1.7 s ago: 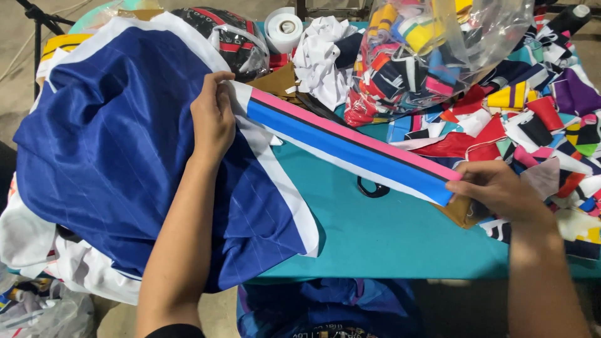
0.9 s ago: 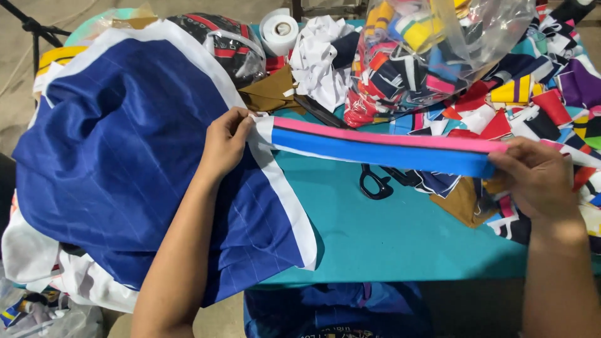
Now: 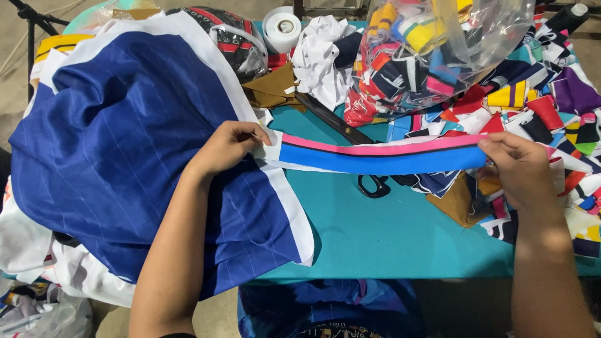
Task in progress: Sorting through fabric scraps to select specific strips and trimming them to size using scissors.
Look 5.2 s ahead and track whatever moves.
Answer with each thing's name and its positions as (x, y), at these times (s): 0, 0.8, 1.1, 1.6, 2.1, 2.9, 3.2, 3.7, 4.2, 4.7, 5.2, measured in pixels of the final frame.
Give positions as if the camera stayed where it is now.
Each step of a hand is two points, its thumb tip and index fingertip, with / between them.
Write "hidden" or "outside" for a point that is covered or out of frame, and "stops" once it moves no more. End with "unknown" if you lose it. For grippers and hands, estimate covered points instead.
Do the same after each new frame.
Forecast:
pink, black and blue striped fabric strip: (374, 159) (373, 151) (372, 151) (369, 149) (372, 143) (371, 138) (367, 149) (325, 153) (284, 154) (284, 153) (282, 147)
left hand: (256, 143)/(272, 146) (260, 137)/(270, 137) (255, 143)/(272, 139) (249, 146)/(269, 144) (255, 123)/(260, 125) (257, 128)/(246, 116) (261, 131)/(256, 118) (257, 128)/(258, 125) (260, 125)/(258, 119) (262, 123)/(261, 115) (265, 125)/(262, 116)
right hand: (480, 141)/(478, 138) (476, 127)/(482, 123) (477, 139)/(482, 141) (471, 141)/(471, 137) (479, 138)/(485, 127) (486, 131)/(495, 127) (472, 117)/(474, 112) (301, 128)/(304, 121) (261, 127)/(263, 123) (265, 119)/(261, 120) (286, 119)/(273, 100)

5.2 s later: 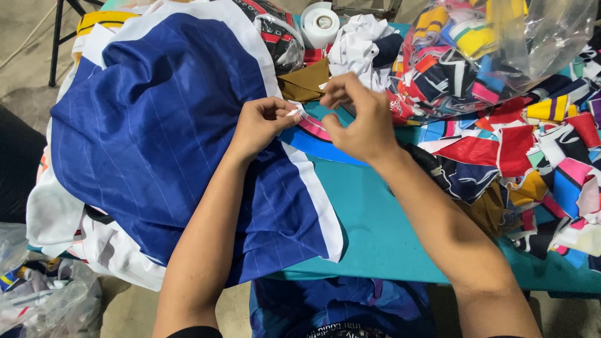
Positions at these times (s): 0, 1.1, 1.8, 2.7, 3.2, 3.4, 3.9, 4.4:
pink, black and blue striped fabric strip: (317, 143) (319, 149) (402, 139) (414, 137) (380, 145) (368, 143) (332, 141) (326, 149)
left hand: (303, 119)/(301, 110) (302, 123)/(303, 110) (289, 106)/(290, 105) (292, 113)/(295, 112) (296, 113)/(296, 121) (296, 114)/(298, 118) (298, 118)/(299, 118) (305, 131)/(306, 125)
right hand: (332, 114)/(325, 94) (302, 119)/(303, 124) (521, 162)/(521, 151) (538, 141)/(541, 136) (462, 105)/(475, 96) (447, 95)/(483, 88) (330, 120)/(342, 100) (307, 105)/(306, 108)

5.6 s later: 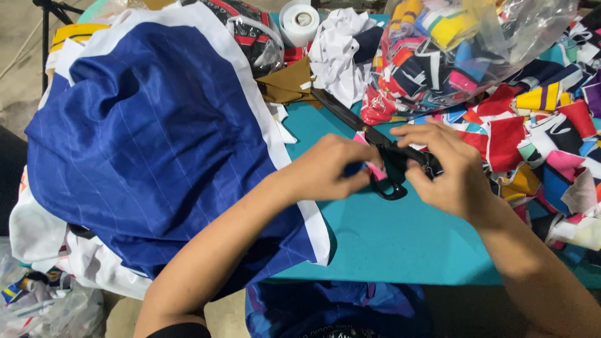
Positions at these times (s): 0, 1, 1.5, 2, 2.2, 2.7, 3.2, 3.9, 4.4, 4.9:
pink, black and blue striped fabric strip: (364, 163) (347, 154) (353, 157) (339, 144) (343, 147) (337, 151) (343, 156) (339, 146) (339, 149) (336, 137)
left hand: (365, 175)/(378, 170) (327, 146)/(335, 145) (333, 149)/(354, 150) (295, 114)/(304, 112) (304, 134)/(318, 119) (317, 141)/(325, 132) (313, 133)/(320, 128) (312, 133)/(320, 128) (303, 131)/(310, 125) (301, 121)/(307, 115)
right hand: (415, 157)/(403, 147) (387, 143)/(377, 116) (340, 177)/(350, 127) (373, 156)/(368, 152) (373, 156)/(371, 150) (359, 159)/(361, 159) (361, 162)/(360, 162) (373, 153)/(371, 154) (369, 154)/(373, 159) (372, 148)/(374, 147)

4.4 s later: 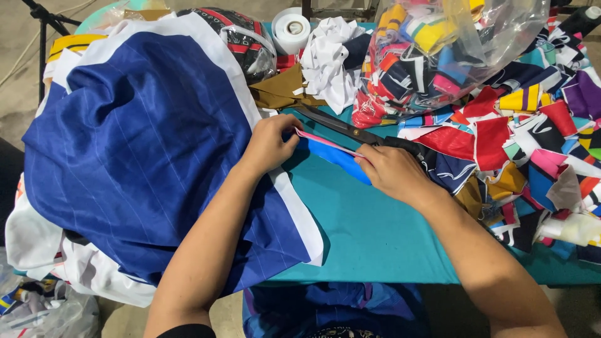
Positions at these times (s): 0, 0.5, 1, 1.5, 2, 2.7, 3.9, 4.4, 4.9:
pink, black and blue striped fabric strip: (331, 152) (328, 140) (328, 144) (329, 142) (334, 139) (342, 138) (318, 159) (333, 163) (359, 163)
left hand: (296, 135)/(302, 129) (294, 125)/(299, 119) (289, 128)/(297, 122) (287, 129)/(296, 121) (288, 124)/(297, 119) (296, 130)/(298, 129) (313, 149)/(295, 158) (332, 160)/(334, 156) (348, 153)/(361, 148)
right hand: (360, 155)/(364, 161) (363, 150)/(364, 149) (365, 153)/(366, 152) (368, 148)/(366, 147) (374, 150)/(368, 146) (388, 138)/(381, 132) (397, 195)/(390, 193) (376, 204)/(393, 210) (356, 168)/(350, 148)

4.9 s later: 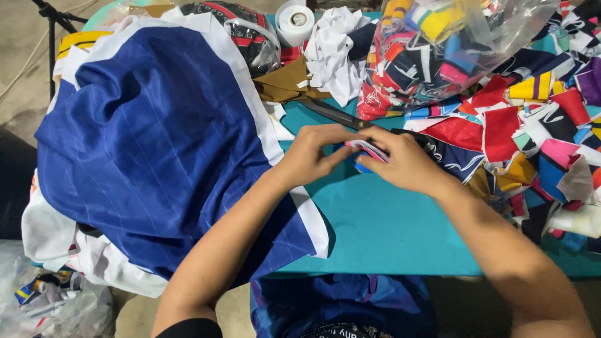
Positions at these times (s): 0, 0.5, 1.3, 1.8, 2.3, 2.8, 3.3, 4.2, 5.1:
pink, black and blue striped fabric strip: (364, 155) (342, 150) stops
left hand: (353, 145)/(366, 139) (334, 146)/(345, 129) (336, 145)/(345, 134) (330, 144)/(338, 135) (333, 144)/(338, 140) (333, 144)/(338, 141) (332, 144)/(339, 139) (331, 146)/(339, 138) (336, 151)/(344, 143)
right hand: (361, 160)/(355, 140) (350, 147)/(342, 143) (352, 145)/(344, 145) (351, 143)/(344, 139) (352, 145)/(346, 140) stops

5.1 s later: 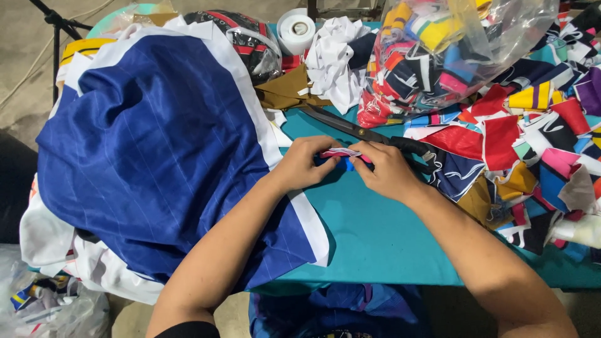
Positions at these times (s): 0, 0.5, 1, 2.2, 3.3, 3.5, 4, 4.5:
pink, black and blue striped fabric strip: (344, 158) (345, 159) (346, 154) (349, 154) (355, 181) (355, 179) (350, 167) (349, 166)
left hand: (337, 159)/(345, 151) (336, 154)/(343, 148) (335, 158)/(340, 154) (339, 157)/(341, 138) (354, 167)/(353, 155) (351, 168)/(350, 158) (345, 158)/(344, 153) (343, 153)/(344, 147)
right hand: (352, 156)/(348, 152) (352, 157)/(348, 151) (354, 152)/(352, 142) (365, 141)/(367, 134) (352, 162)/(351, 153) (351, 165)/(349, 156) (350, 158)/(347, 153) (355, 156)/(351, 146)

